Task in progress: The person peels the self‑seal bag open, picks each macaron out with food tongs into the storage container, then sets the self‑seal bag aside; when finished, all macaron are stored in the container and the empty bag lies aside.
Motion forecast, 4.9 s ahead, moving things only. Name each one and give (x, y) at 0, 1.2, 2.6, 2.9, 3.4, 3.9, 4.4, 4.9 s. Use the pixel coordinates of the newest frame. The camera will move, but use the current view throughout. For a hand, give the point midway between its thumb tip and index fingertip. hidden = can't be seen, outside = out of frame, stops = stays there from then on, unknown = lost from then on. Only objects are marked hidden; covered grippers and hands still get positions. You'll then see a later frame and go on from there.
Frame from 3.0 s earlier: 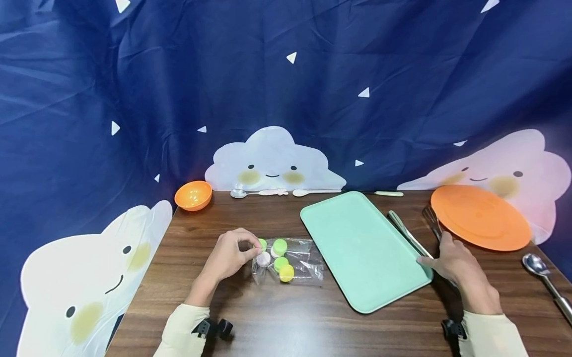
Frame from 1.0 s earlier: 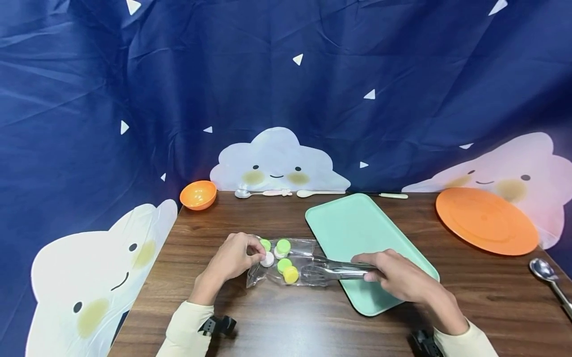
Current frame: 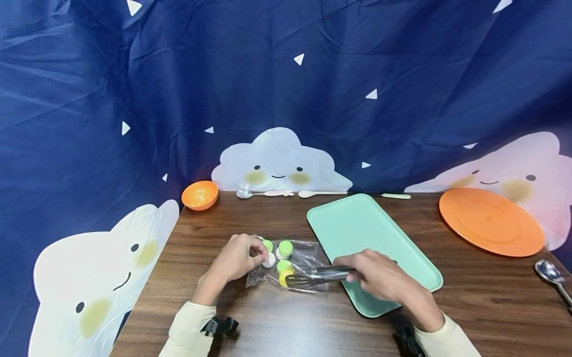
metal food tongs: (328, 275) (339, 272) (357, 261) (360, 260) (363, 258) (372, 254) (376, 249) (369, 240)
yellow macaron: (286, 279) (298, 274) (313, 259) (317, 257) (321, 255) (329, 249) (334, 239) (328, 235)
right hand: (345, 273) (359, 271) (376, 264) (380, 264) (386, 262) (394, 259) (398, 254) (389, 247)

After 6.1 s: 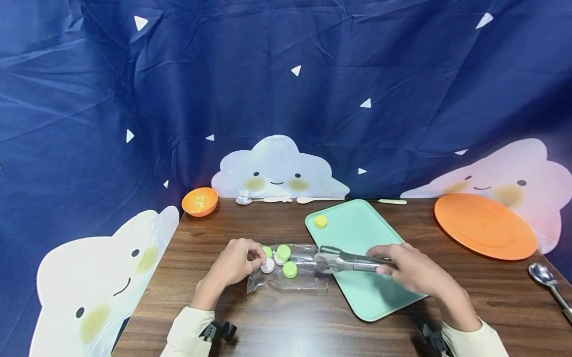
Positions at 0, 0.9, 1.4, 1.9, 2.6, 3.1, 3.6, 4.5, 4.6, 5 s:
metal food tongs: (357, 262) (352, 270) (330, 271) (320, 272) (328, 269) (338, 266) (346, 264) (359, 258) (361, 257) (368, 251)
green macaron: (290, 270) (290, 270) (285, 269) (282, 271) (291, 268) (304, 263) (311, 260) (324, 254) (326, 253) (336, 244)
right hand: (375, 265) (372, 272) (345, 274) (340, 275) (350, 274) (362, 273) (370, 272) (382, 266) (384, 265) (388, 256)

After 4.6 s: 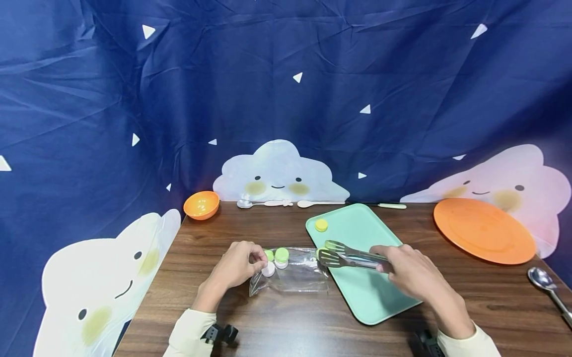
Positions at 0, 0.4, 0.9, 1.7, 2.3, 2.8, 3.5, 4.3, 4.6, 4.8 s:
metal food tongs: (361, 260) (368, 253) (372, 242) (368, 233) (364, 234) (371, 230) (330, 263) (318, 263) stops
green macaron: (326, 255) (336, 246) (344, 231) (342, 223) (340, 223) stops
right hand: (384, 267) (388, 259) (391, 248) (385, 237) (380, 238) (391, 237) (346, 267) (331, 265) stops

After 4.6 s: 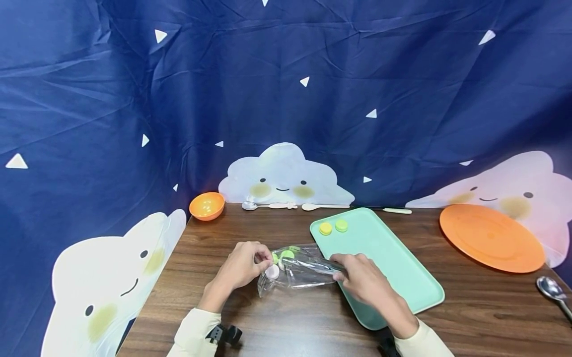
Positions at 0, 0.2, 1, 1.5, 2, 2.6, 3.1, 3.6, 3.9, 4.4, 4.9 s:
metal food tongs: (324, 267) (326, 267) (337, 266) (344, 266) (350, 263) (358, 262) (369, 256) (375, 241) (382, 235) (381, 235) (381, 229)
green macaron: (287, 256) (289, 256) (301, 256) (307, 257) (314, 255) (323, 253) (335, 246) (349, 229) (359, 223) stops
right hand: (338, 268) (339, 269) (352, 270) (357, 271) (365, 267) (375, 265) (387, 257) (396, 247) (402, 241) stops

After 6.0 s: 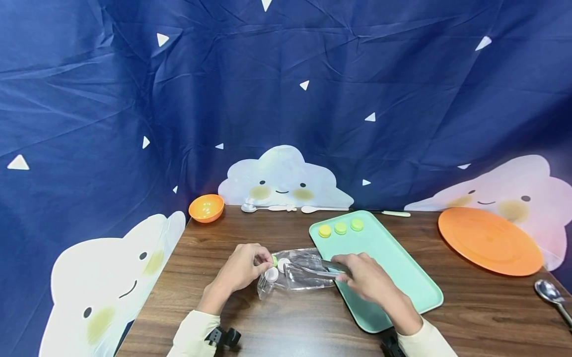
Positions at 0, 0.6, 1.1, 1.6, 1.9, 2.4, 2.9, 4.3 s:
metal food tongs: (324, 270) (318, 270) (323, 270) (333, 269) (339, 268) (346, 267) (354, 266) (364, 255)
white macaron: (283, 265) (284, 266) (289, 266) (299, 266) (305, 265) (313, 264) (320, 261) (334, 248)
right hand: (339, 270) (334, 272) (342, 275) (351, 278) (355, 277) (362, 274) (371, 270) (380, 257)

